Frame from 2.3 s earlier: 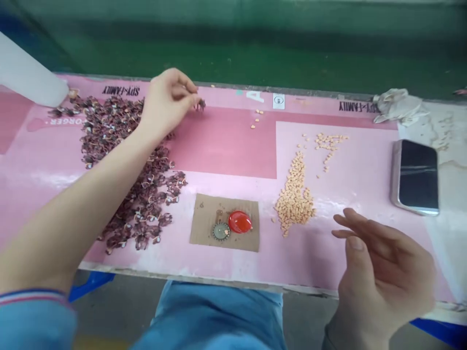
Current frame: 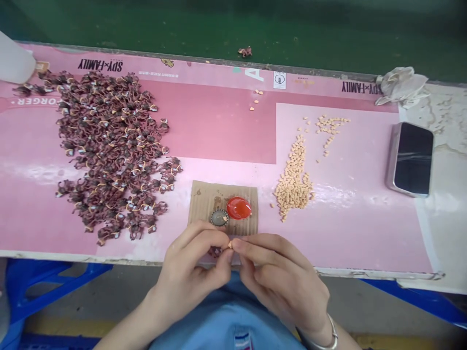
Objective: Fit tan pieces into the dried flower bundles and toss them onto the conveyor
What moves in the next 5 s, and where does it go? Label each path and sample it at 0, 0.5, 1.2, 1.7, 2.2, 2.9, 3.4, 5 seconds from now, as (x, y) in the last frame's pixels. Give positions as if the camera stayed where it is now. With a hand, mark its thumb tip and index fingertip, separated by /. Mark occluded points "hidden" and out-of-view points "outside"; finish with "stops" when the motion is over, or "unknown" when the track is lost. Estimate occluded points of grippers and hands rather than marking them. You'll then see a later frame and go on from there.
dark maroon flower bundle: (215, 252) (206, 247) (194, 239) (156, 260) outside (173, 320) (232, 259) (224, 233)
small tan piece: (231, 245) (233, 253) hidden hidden hidden hidden (253, 273) hidden
left hand: (221, 240)/(230, 250) (219, 246)/(229, 260) (205, 228)/(213, 230) (171, 252)/(156, 234) (176, 336)/outside (190, 315)/(202, 324) (243, 265)/(251, 282) (221, 231)/(216, 213)
right hand: (242, 250)/(247, 289) (241, 252)/(260, 275) (294, 226)/(323, 247) (276, 321)/(279, 341) (232, 245)/(232, 233) (203, 328)/(205, 330) (259, 270)/(264, 284) unknown

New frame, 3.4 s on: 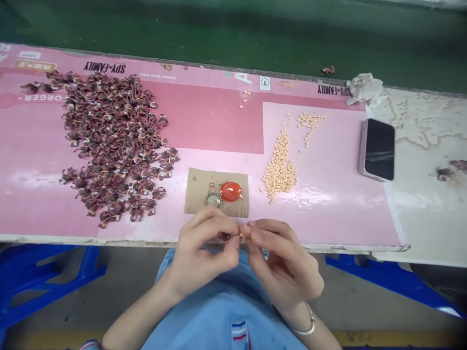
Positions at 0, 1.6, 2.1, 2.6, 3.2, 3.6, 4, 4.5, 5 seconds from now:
dark maroon flower bundle: (225, 235) (218, 216) (230, 236) (224, 226) (205, 56) (222, 42) stops
small tan piece: (242, 234) hidden (231, 213) (229, 208) hidden hidden hidden hidden hidden
left hand: (234, 231)/(240, 242) (214, 203)/(209, 189) (223, 206)/(212, 205) (227, 207)/(212, 205) (185, 62)/(170, 54) (178, 58)/(168, 37) (167, 117)/(161, 119) (177, 158)/(179, 155) (164, 151)/(180, 152)

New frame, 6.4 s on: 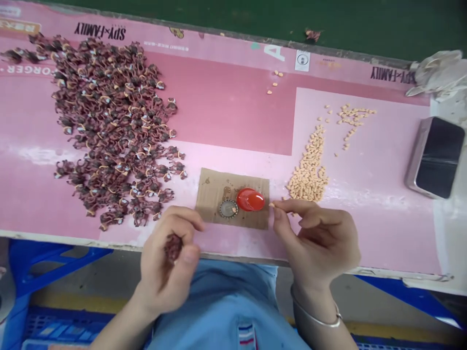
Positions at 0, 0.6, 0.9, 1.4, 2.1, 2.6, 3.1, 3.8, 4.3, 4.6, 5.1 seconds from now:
dark maroon flower bundle: (173, 247) (179, 230) (200, 231) (197, 236) (239, 249) (233, 256) (238, 240) outside outside stops
small tan piece: (272, 205) (267, 202) (271, 203) (274, 222) (269, 238) (246, 254) (244, 232) hidden hidden hidden hidden
left hand: (187, 242)/(191, 251) (197, 226)/(194, 226) (197, 226)/(212, 221) (212, 232)/(215, 231) (231, 247)/(252, 240) (225, 254)/(247, 212) (230, 239)/(258, 217) outside/(204, 14) (204, 40)/(197, 30) (155, 168)/(168, 164) (180, 207)/(200, 204)
right hand: (273, 212)/(296, 234) (267, 207)/(289, 228) (269, 208)/(293, 235) (270, 227)/(298, 258) (267, 238)/(300, 268) (251, 246)/(288, 286) (253, 248)/(251, 278) (333, 189)/(335, 190) (336, 191)/(331, 194) (335, 205)/(332, 203) (327, 204)/(330, 212)

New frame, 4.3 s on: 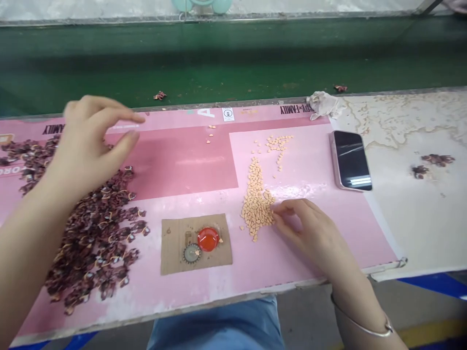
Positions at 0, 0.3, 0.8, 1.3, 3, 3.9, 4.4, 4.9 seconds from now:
dark maroon flower bundle: hidden hidden hidden hidden (180, 288) (146, 150) (163, 123) (163, 123)
left hand: (142, 133)/(139, 123) (115, 238)/(129, 229) (142, 269)/(158, 261) (193, 287)/(197, 301) (178, 283)/(183, 272) (156, 133)/(141, 132) (148, 108)/(147, 86) (116, 195)/(118, 183)
right hand: (280, 213)/(277, 216) (283, 225)/(281, 224) (278, 225)/(280, 234) (209, 291)/(224, 316) unknown

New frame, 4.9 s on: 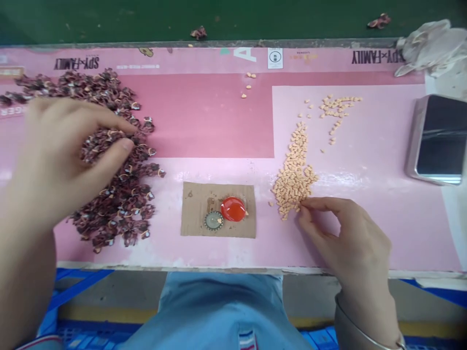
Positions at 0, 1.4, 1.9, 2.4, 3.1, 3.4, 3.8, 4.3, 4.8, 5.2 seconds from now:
dark maroon flower bundle: hidden (207, 244) (236, 274) (219, 235) outside (208, 11) stops
small tan piece: hidden (254, 221) (243, 228) (227, 236) hidden hidden hidden hidden hidden hidden
small tan piece: hidden hidden hidden hidden hidden hidden hidden hidden (226, 269) (251, 216)
left hand: (132, 141)/(134, 132) (180, 245)/(178, 242) (212, 264)/(209, 263) (209, 232)/(208, 233) (171, 24)/(163, 27) unknown
right hand: (306, 206)/(306, 205) (255, 227)/(278, 253) unknown

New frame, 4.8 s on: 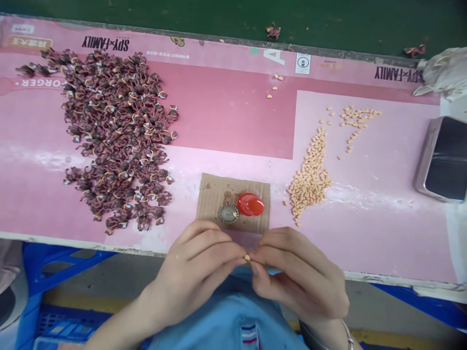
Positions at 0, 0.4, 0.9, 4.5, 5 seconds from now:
dark maroon flower bundle: hidden (163, 183) (157, 172) hidden (284, 40)
small tan piece: (247, 258) (270, 211) (273, 210) hidden hidden
small tan piece: hidden hidden hidden (267, 205) (281, 215)
left hand: (234, 247)/(243, 254) (170, 181)/(171, 168) (152, 179)/(158, 163) unknown
right hand: (259, 247)/(254, 264) (277, 210)/(270, 220) (275, 210)/(270, 219) (273, 206)/(268, 210) (283, 213)/(279, 225)

